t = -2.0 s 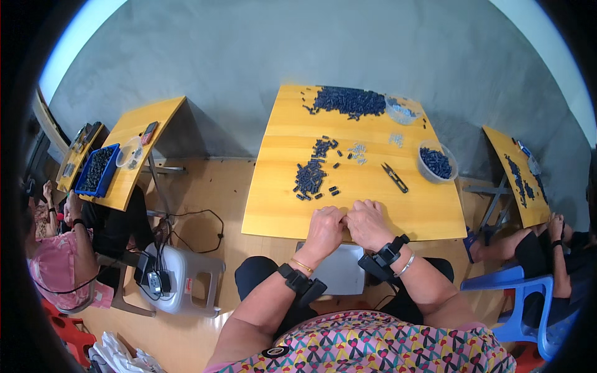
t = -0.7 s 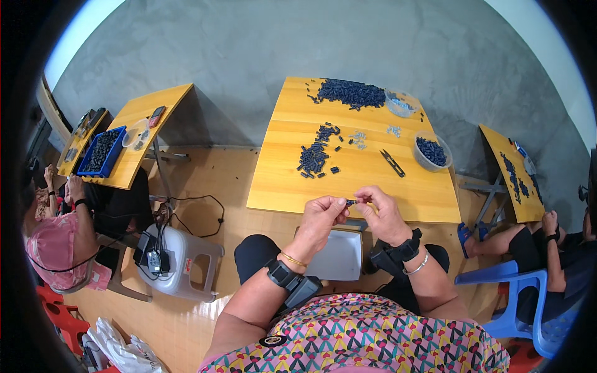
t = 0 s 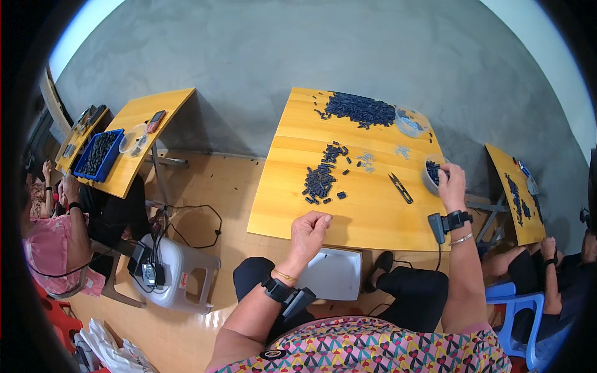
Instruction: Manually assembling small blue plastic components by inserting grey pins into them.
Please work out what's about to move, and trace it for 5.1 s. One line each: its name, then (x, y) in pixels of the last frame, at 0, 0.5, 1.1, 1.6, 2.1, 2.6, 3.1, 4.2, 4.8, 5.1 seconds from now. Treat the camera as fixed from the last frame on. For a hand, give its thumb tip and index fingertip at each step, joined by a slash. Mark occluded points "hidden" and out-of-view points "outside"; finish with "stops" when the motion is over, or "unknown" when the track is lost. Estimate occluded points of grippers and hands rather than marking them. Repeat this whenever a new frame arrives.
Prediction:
small blue plastic piece: (346, 173) (346, 173) (346, 173) (346, 173) (346, 173) (346, 173) (346, 173) (333, 179) (369, 251) (371, 275)
right hand: (437, 175)/(438, 171) (354, 170)/(353, 168) (369, 171)/(369, 168) (371, 175)/(370, 171) (364, 174)/(363, 171) (344, 180)/(345, 177) (347, 177)/(346, 177) (342, 186)/(345, 183) (368, 240)/(370, 235) (373, 252)/(370, 248)

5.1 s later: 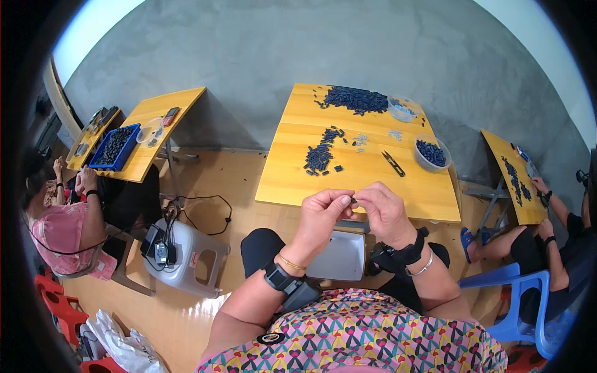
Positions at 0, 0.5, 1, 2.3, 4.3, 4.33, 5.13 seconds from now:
small blue plastic piece: (353, 200) (348, 209) hidden (350, 213) hidden hidden (330, 188)
right hand: (362, 203)/(359, 199) (367, 211)/(362, 206) (366, 216)/(366, 210) (363, 215)/(364, 213) (346, 212)/(343, 207) (346, 210)/(344, 205) (354, 144)/(354, 144)

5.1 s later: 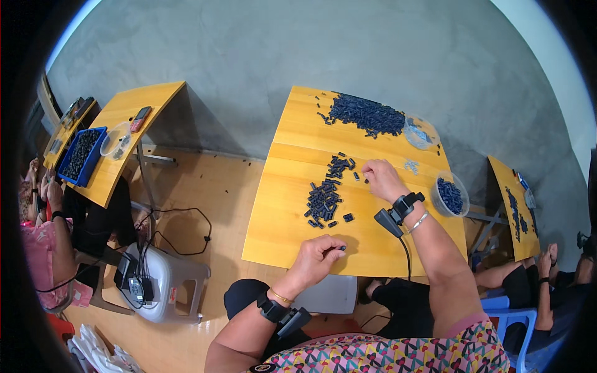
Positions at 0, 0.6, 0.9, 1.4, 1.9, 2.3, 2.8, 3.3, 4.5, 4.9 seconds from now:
small blue plastic piece: (342, 248) (344, 249) (344, 250) (344, 250) (344, 247) (339, 239) (380, 298) (381, 307) (374, 311) (373, 311)
small blue plastic piece: (367, 181) hidden hidden hidden hidden (372, 225) (395, 293) (390, 312) (389, 313) (384, 311)
left hand: (340, 254)/(342, 248) (343, 257)/(344, 250) (343, 257)/(344, 251) (343, 257)/(344, 251) (342, 255)/(344, 248) (337, 246)/(341, 242) (376, 308)/(383, 298) (375, 315)/(383, 307) (368, 317)/(374, 308) (369, 317)/(374, 308)
right hand: (367, 176)/(366, 176) (350, 181)/(343, 175) (354, 180)/(345, 173) (353, 173)/(351, 171) (347, 175)/(347, 174) (373, 225)/(375, 220) (396, 298)/(399, 292) (392, 317)/(399, 313) (392, 320)/(395, 314) (387, 319)/(392, 312)

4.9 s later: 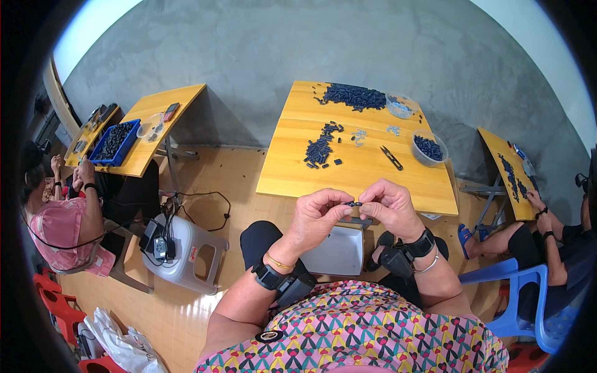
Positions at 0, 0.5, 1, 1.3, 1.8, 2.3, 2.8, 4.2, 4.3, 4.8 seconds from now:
small blue plastic piece: (350, 204) (352, 210) (351, 205) (351, 202) (349, 200) hidden hidden hidden hidden (347, 187)
small blue plastic piece: (358, 204) (356, 210) (355, 205) (354, 202) (353, 201) hidden hidden hidden hidden (350, 187)
left hand: (347, 211)/(350, 202) (345, 212)/(350, 208) (347, 215)/(353, 213) (346, 207)/(350, 201) (341, 201)/(347, 197) (346, 192)/(350, 188) (344, 193)/(347, 188) (338, 194)/(339, 194) (339, 194)/(339, 194) (339, 186)/(344, 185)
right hand: (361, 210)/(364, 203) (358, 214)/(362, 211) (355, 216)/(359, 215) (355, 207)/(357, 206) (356, 205)/(355, 201) (353, 195)/(354, 192) (351, 195)/(352, 193) (345, 198)/(343, 198) (345, 197)/(343, 197) (351, 191)/(352, 186)

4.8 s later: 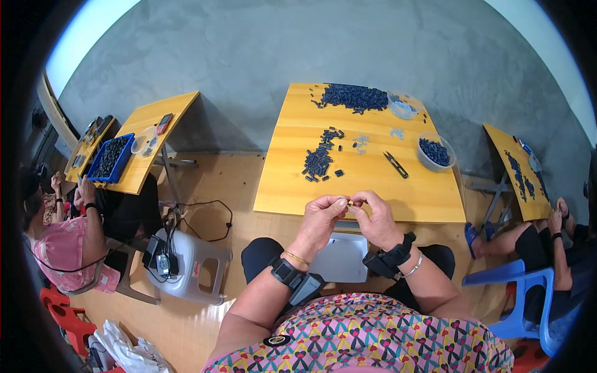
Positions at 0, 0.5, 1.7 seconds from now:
small blue plastic piece: (350, 203) (357, 211) (368, 207)
small blue plastic piece: (353, 203) (362, 211) (374, 208)
left hand: (341, 202)/(346, 200) (348, 209)/(354, 207) (359, 205)/(362, 205)
right hand: (354, 208)/(355, 203) (366, 213)/(366, 211) (376, 211)/(378, 201)

